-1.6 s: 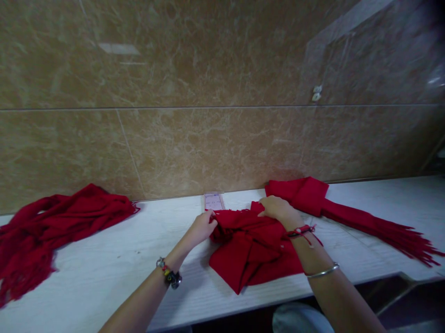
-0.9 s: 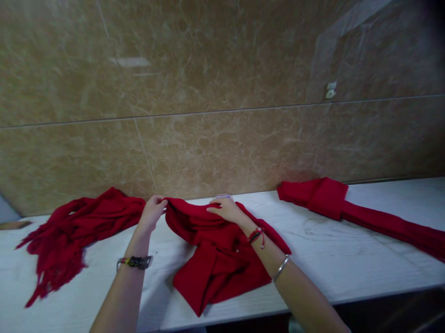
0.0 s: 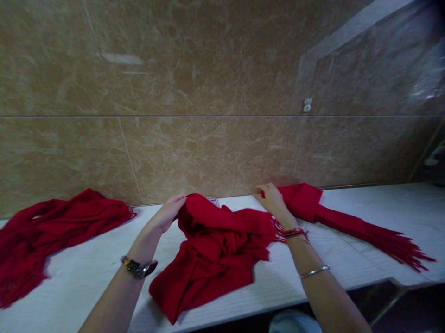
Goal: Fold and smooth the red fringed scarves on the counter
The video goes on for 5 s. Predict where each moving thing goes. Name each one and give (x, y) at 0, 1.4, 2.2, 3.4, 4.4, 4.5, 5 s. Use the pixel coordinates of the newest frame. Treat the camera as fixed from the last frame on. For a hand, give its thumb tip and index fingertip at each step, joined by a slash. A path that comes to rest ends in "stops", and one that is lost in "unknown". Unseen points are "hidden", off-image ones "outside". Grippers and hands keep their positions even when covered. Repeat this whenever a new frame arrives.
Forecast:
red fringed scarf: (212, 252) (222, 235) (219, 243) (220, 248) (209, 259) (209, 258) (217, 245)
left hand: (191, 199)/(194, 201) (170, 196)/(178, 195) (196, 214)/(192, 221) (216, 217)/(218, 201) (195, 207)/(199, 208) (192, 205)/(196, 207) (176, 206)/(186, 202)
right hand: (255, 194)/(255, 190) (266, 167)/(262, 173) (272, 171)/(268, 177) (255, 170)/(253, 176) (206, 218)/(202, 205) (204, 214)/(199, 211) (252, 177)/(252, 180)

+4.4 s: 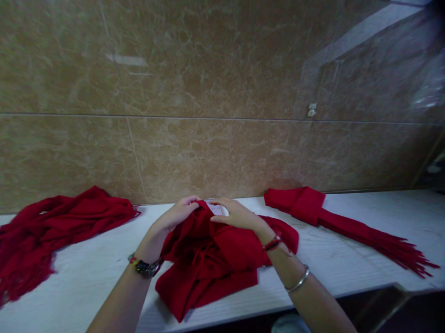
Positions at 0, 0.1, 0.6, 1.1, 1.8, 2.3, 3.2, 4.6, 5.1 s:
red fringed scarf: (216, 257) (215, 257) (222, 244) (225, 240) (215, 252) (228, 235) (219, 252) (232, 244) (212, 209)
left hand: (202, 206)/(206, 208) (199, 204)/(202, 206) (182, 205)/(192, 201) (155, 201)/(160, 200) (181, 195)/(183, 199) (176, 192)/(176, 198) (199, 199)/(197, 203) (182, 223)/(184, 220) (89, 172)/(91, 171)
right hand: (212, 218)/(208, 204) (210, 213)/(205, 210) (258, 178)/(257, 181) (293, 175)/(288, 178) (210, 204)/(207, 206) (281, 164)/(281, 171) (219, 202)/(213, 202) (277, 192)/(275, 191) (275, 184)/(271, 183)

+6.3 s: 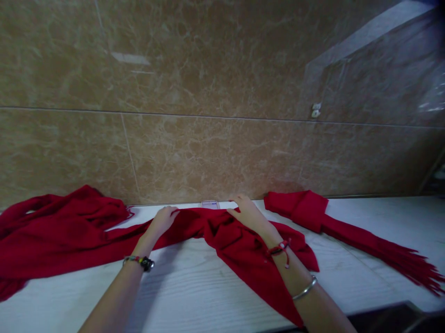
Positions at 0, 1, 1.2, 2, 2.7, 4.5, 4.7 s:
red fringed scarf: (222, 231) (219, 226) (218, 242) (220, 227) (221, 245) (212, 228) (215, 232)
left hand: (178, 213)/(181, 216) (192, 210)/(188, 212) (205, 212)/(203, 213) (199, 209)/(195, 208) (210, 219)/(210, 219) (127, 185)/(129, 177) (164, 214)/(161, 197)
right hand: (230, 209)/(228, 202) (244, 193)/(243, 184) (209, 221)/(203, 204) (237, 196)/(244, 195) (211, 226)/(205, 212) (249, 208)/(251, 210) (233, 215)/(231, 212)

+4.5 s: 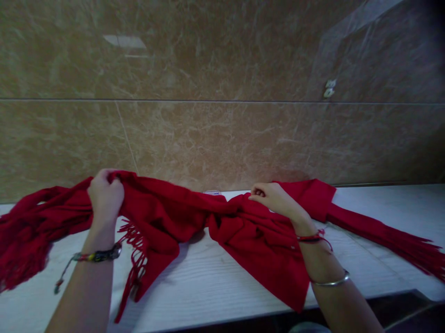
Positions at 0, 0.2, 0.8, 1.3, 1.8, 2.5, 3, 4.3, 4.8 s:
red fringed scarf: (212, 217) (215, 222) (213, 220) (214, 221) (218, 226) (218, 228) (219, 219) (211, 217) (201, 221)
left hand: (125, 176)/(127, 167) (164, 204)/(161, 187) (184, 191)/(188, 190) (186, 199)/(184, 185) (170, 192)/(174, 188) (208, 192)/(211, 194) (198, 165)/(202, 171) (171, 162)/(172, 166) (143, 167)/(145, 171)
right hand: (250, 197)/(252, 199) (233, 204)/(231, 202) (237, 208)/(234, 198) (241, 203)/(231, 199) (255, 203)/(255, 202) (239, 192)/(235, 193) (244, 183)/(238, 179) (264, 182)/(256, 181) (264, 209)/(260, 211)

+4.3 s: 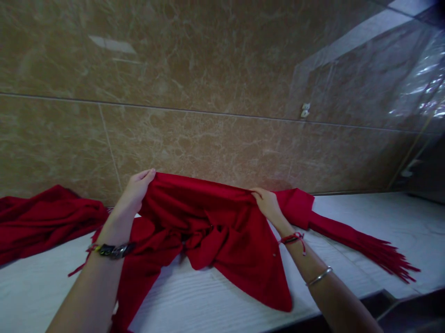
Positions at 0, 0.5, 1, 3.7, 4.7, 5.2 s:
red fringed scarf: (202, 229) (191, 234) (182, 231) (183, 259) (178, 256) (178, 226)
left hand: (160, 171)/(161, 176) (128, 175)/(129, 180) (153, 181)/(148, 173) (106, 263)/(130, 236) (116, 253)/(124, 243) (32, 182)/(51, 183)
right hand: (254, 191)/(246, 191) (254, 219)/(250, 221) (222, 181)/(211, 179) (222, 247)/(216, 229) (228, 223)/(227, 222) (315, 172)/(314, 173)

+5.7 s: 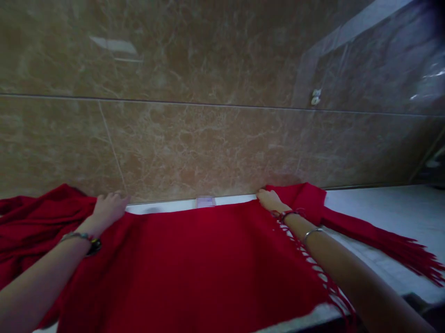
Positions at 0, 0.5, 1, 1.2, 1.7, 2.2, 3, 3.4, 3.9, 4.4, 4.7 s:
red fringed scarf: (188, 268) (192, 281) (188, 276) (186, 276) (191, 273) (195, 264) (196, 265) (195, 266) (192, 271) (191, 276) (189, 278)
left hand: (131, 202)/(133, 201) (191, 251)/(192, 233) (189, 233)/(188, 221) (179, 229)/(179, 220) (180, 218)/(182, 207) (185, 214)/(187, 210) (184, 213)/(185, 209) (182, 212)/(186, 211) (187, 215)/(192, 208) (190, 220)/(191, 211) (190, 220)/(191, 210)
right hand: (260, 198)/(257, 199) (241, 238)/(238, 225) (241, 229)/(240, 218) (242, 212)/(244, 202) (246, 209)/(242, 204) (244, 205)/(242, 204) (254, 198)/(249, 193) (248, 202)/(245, 202) (227, 215)/(225, 208) (225, 216)/(225, 205) (240, 221)/(241, 210)

